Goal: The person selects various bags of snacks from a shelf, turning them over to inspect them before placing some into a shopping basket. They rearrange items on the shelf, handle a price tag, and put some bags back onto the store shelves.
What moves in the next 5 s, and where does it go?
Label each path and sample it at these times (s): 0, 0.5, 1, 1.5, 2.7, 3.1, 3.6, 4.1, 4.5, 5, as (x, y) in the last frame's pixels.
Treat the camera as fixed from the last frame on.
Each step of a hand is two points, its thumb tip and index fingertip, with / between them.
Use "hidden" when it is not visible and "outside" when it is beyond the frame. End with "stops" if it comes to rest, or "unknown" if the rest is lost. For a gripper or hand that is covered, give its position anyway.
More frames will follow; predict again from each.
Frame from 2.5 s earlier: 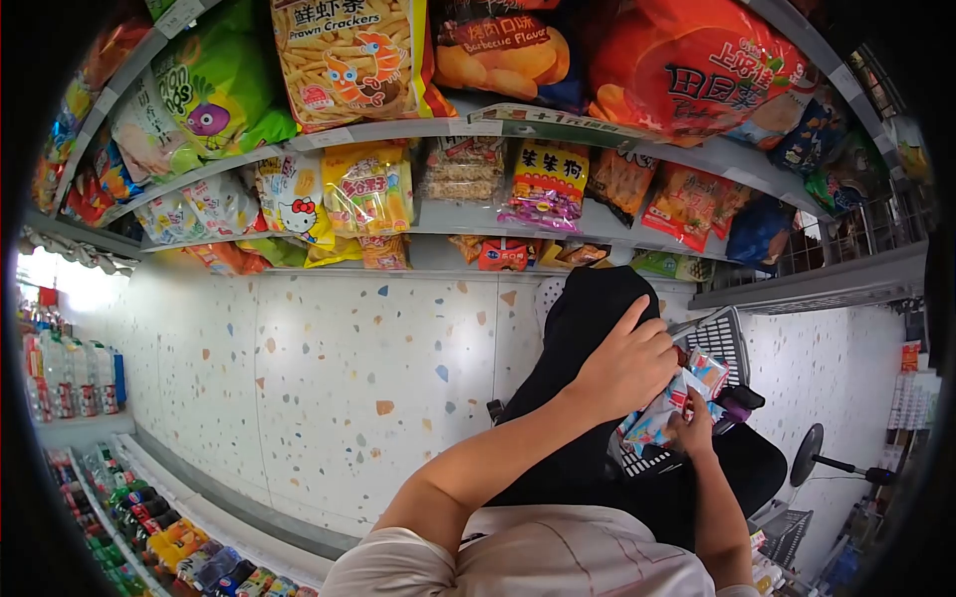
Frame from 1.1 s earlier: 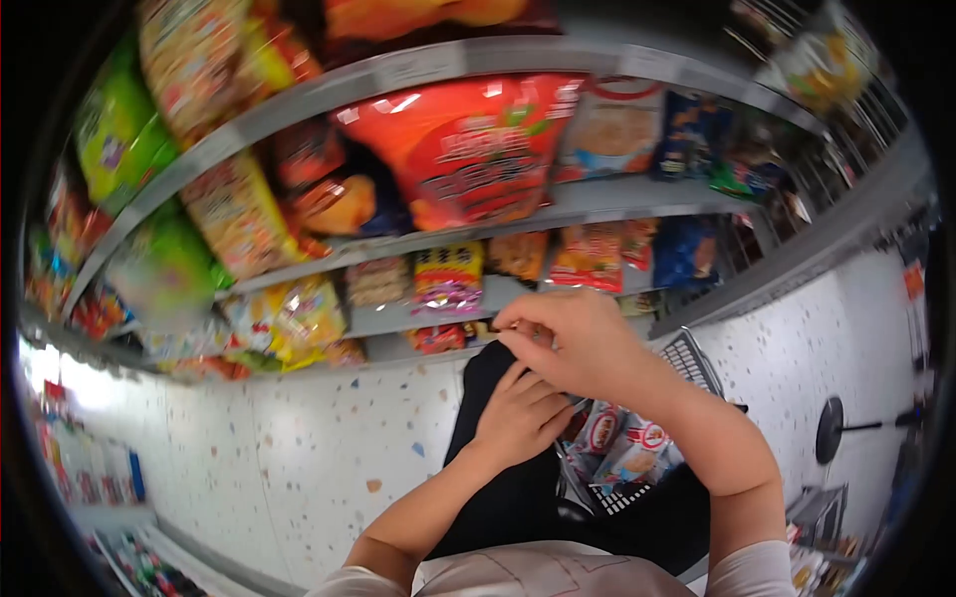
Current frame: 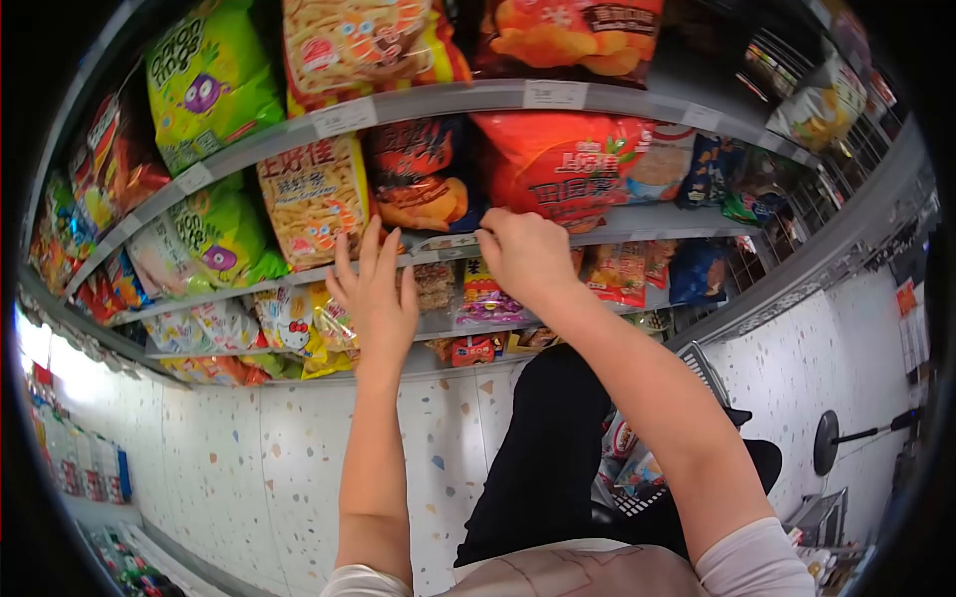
dark blue barbecue potato chip bag: (423, 176) (426, 175) (413, 175) (428, 182) (501, 393) (553, 401) (571, 395) (632, 407) (645, 435) (655, 438)
left hand: (405, 273)/(397, 235) (401, 273)/(394, 236) (399, 276)/(393, 242) (391, 275)/(383, 237) (484, 384)/(547, 359) (576, 377)/(634, 352) (612, 385)/(666, 358) (626, 400)/(612, 376) (661, 408)/(656, 393) (661, 377)/(667, 379)
right hand: (479, 234)/(491, 228) (468, 231)/(492, 233) (470, 226)/(465, 224) (461, 226)/(476, 229) (538, 556)/(527, 557) (575, 557)/(562, 554) (592, 565)/(583, 562) (662, 485)/(695, 417) (682, 501)/(676, 436) (662, 502)/(688, 441)

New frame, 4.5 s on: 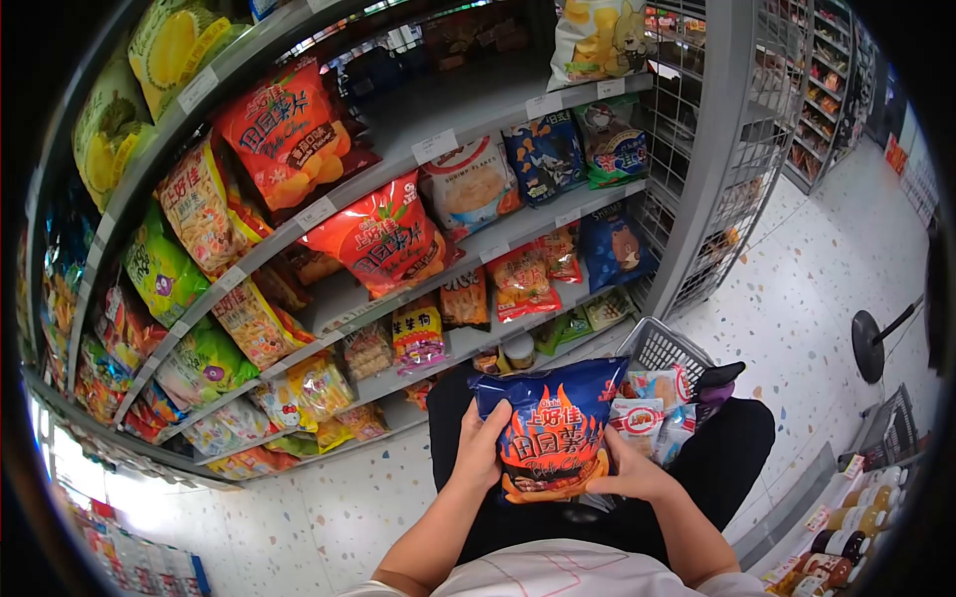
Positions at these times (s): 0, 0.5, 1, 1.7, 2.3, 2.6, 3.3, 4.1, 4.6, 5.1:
dark blue barbecue potato chip bag: (550, 430) (577, 430) (772, 316) (788, 320) (723, 321) (707, 340) (660, 371) stops
white Oishi shrimp flakes bag: (638, 425) (638, 425) (638, 425) (638, 425) (626, 430) (627, 409) (597, 315) (407, 58) (386, 72) (408, 63)
left hand: (506, 404)/(508, 391) (515, 375)/(531, 374) (478, 387)/(455, 368) (547, 407)/(544, 393) (612, 431)/(599, 438) (597, 413)/(592, 425) (552, 384)/(530, 350) (467, 397)/(455, 374) (467, 390)/(455, 369) (465, 385)/(459, 372)
right hand: (585, 490)/(585, 425) (587, 493)/(616, 425) (775, 376)/(775, 347) (783, 362)/(795, 343) (734, 368)/(755, 327) (726, 377)/(738, 341) (596, 369)/(604, 314) (400, 55)/(415, 43) (380, 50)/(393, 40) (413, 24)/(417, 18)

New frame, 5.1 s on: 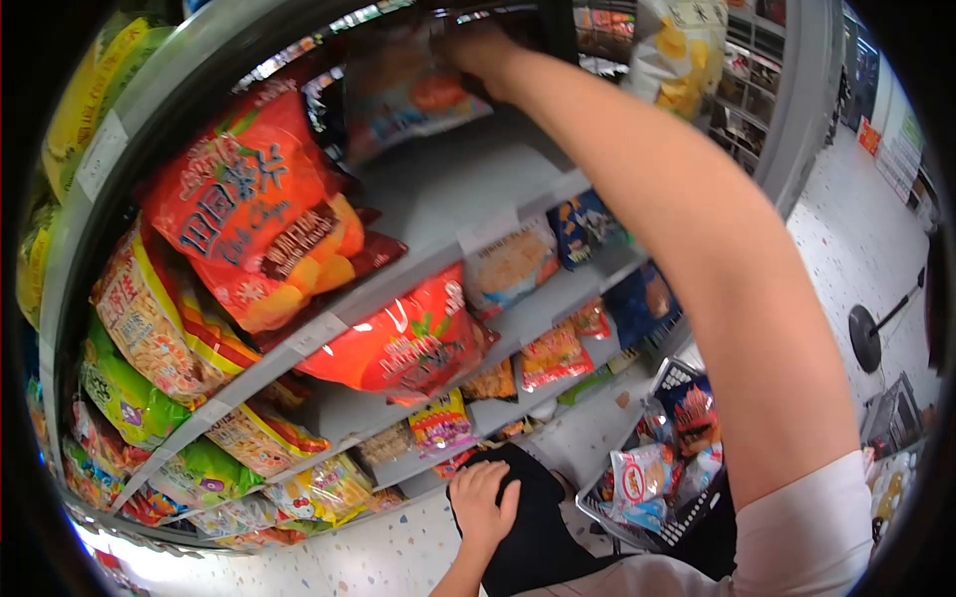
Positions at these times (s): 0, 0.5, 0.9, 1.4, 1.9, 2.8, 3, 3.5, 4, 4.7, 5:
white Oishi shrimp flakes bag: (411, 90) (709, 353) (679, 535) (635, 539) (638, 534) (644, 560) (651, 561) (690, 571) (644, 580) (529, 565) (506, 544)
white Oishi shrimp flakes bag: (642, 475) (642, 475) (646, 476) (649, 477) (646, 475) (729, 479) (733, 480) (744, 506) (706, 540) (738, 526) (532, 115)
left hand: (514, 483)/(506, 471) (530, 500)/(544, 467) (609, 481)/(619, 461) (601, 477)/(622, 478) (589, 476)/(609, 471) (553, 496)/(578, 497) (557, 501)/(581, 500) (641, 501)/(671, 491) (622, 522)/(649, 513) (510, 509)/(539, 502) (491, 501)/(517, 494)
right hand: (420, 36)/(421, 28) (808, 334)/(788, 299) (688, 540)/(695, 524) (637, 499)/(632, 475) (635, 489)/(632, 481) (762, 437)/(754, 426) (761, 439)/(753, 431) (757, 466)/(747, 465) (693, 556)/(726, 459) (744, 493)/(715, 434) (502, 58)/(499, 70)

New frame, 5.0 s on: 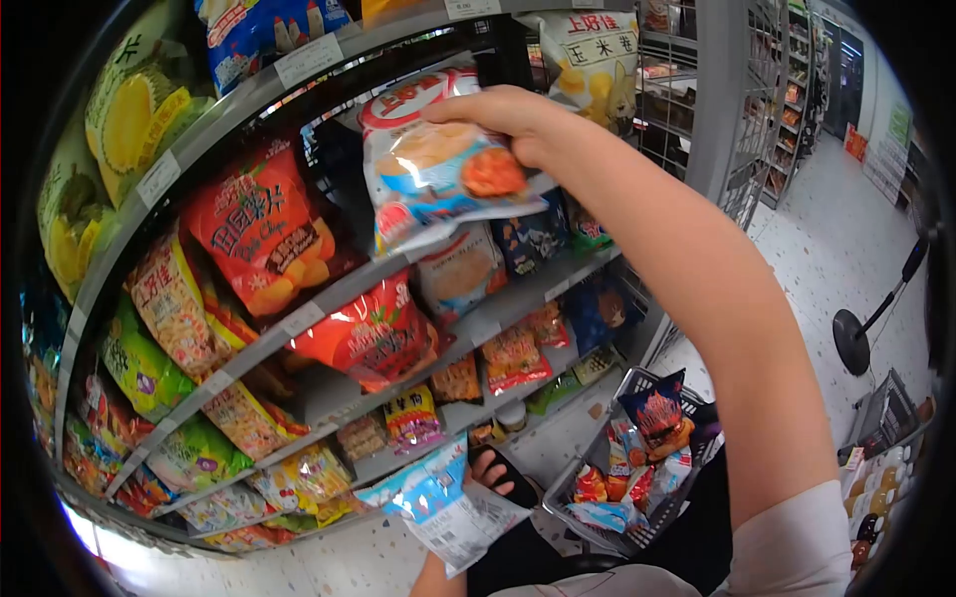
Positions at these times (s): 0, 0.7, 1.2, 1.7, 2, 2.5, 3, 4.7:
white Oishi shrimp flakes bag: (444, 504) (404, 447) (420, 452) (429, 444) (428, 437) (454, 454) (529, 398) (359, 142)
white Oishi shrimp flakes bag: (441, 157) (342, 128) (349, 140) (336, 126) (327, 139) (334, 137) (334, 137) hidden
left hand: (443, 477)/(466, 472) (420, 461)/(432, 473) (436, 489)/(455, 490) (410, 417)/(426, 410) (405, 411)/(418, 404) (411, 422)/(424, 434) (465, 427)/(470, 431) (470, 463)/(463, 450)
right hand: (423, 116)/(428, 122) (345, 133)/(376, 95) (371, 140)/(389, 126) (316, 144)/(320, 115) (319, 135)/(311, 113) (380, 159)/(370, 129) (543, 458)/(567, 373) (533, 296)/(527, 254)

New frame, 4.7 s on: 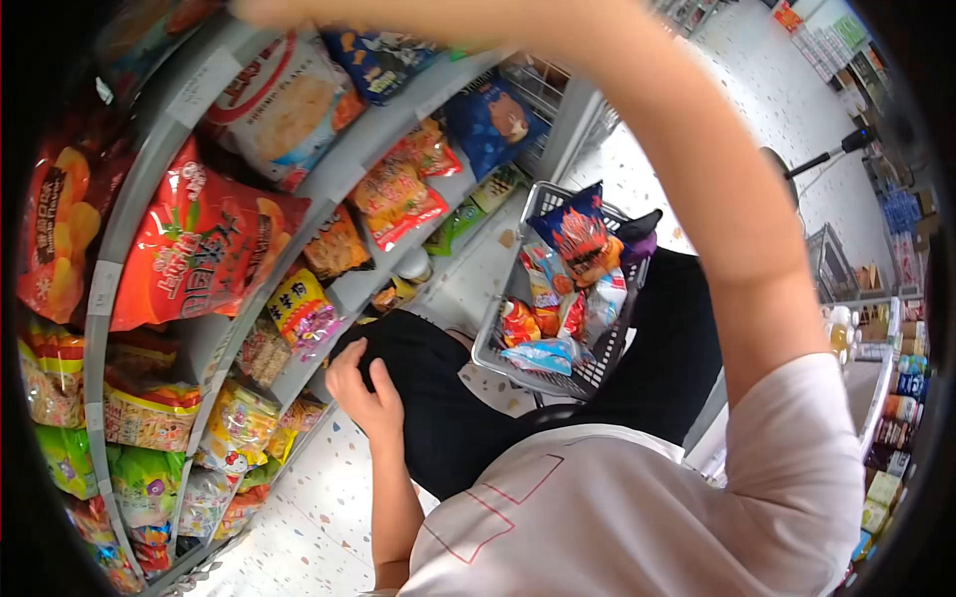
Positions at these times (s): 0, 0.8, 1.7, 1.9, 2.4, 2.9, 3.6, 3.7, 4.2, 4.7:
white Oishi shrimp flakes bag: (605, 303) (590, 310) (561, 321) (534, 404) (527, 406) (488, 365) (453, 207) outside (138, 23) (141, 22)
left hand: (377, 359)/(364, 345) (442, 354)/(430, 338) (499, 371)/(510, 371) (480, 352)/(477, 337) (464, 333)/(480, 319) (408, 297)/(414, 286) (370, 447)/(308, 465) (362, 386)/(322, 371) (395, 372)/(358, 351) (383, 366)/(347, 348)
right hand: (359, 87)/(344, 22) (625, 283)/(624, 279) (650, 341)/(646, 343) (642, 382)/(647, 378) (631, 423)/(645, 424) (628, 385)/(625, 381) (562, 288)/(514, 108) unknown

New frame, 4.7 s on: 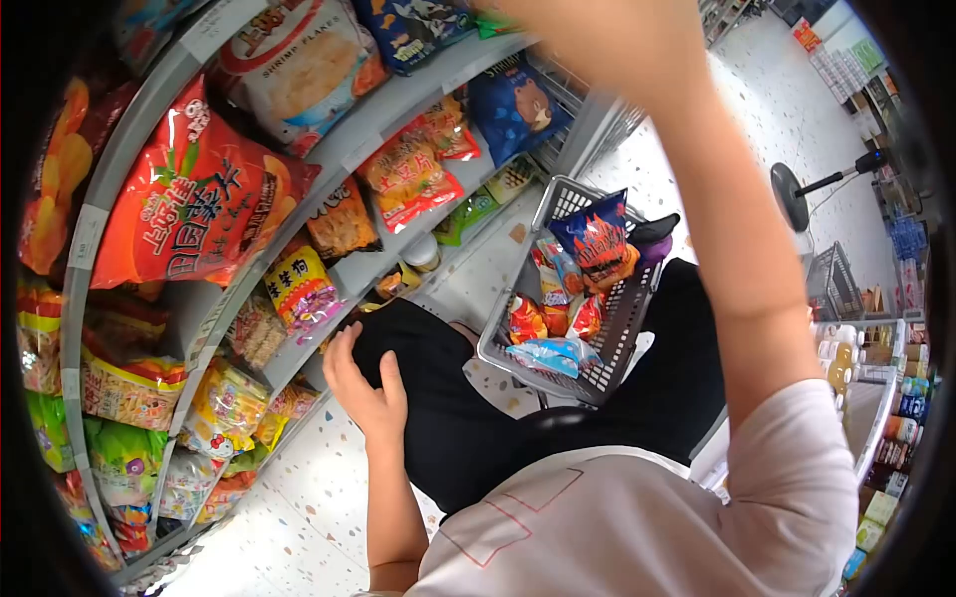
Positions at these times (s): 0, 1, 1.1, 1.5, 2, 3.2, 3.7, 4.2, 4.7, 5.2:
white Oishi shrimp flakes bag: (551, 355) (550, 244) (546, 245) (555, 245) (540, 256) (553, 325) (527, 265) outside hidden hidden
left hand: (387, 351)/(349, 329) (562, 370)/(566, 357) (561, 370)/(572, 362) (557, 383)/(563, 372) (432, 354)/(461, 339) (433, 378)/(458, 368) (415, 357)/(449, 346) (366, 420)/(406, 368) (426, 374)/(401, 356) (423, 370)/(404, 352)

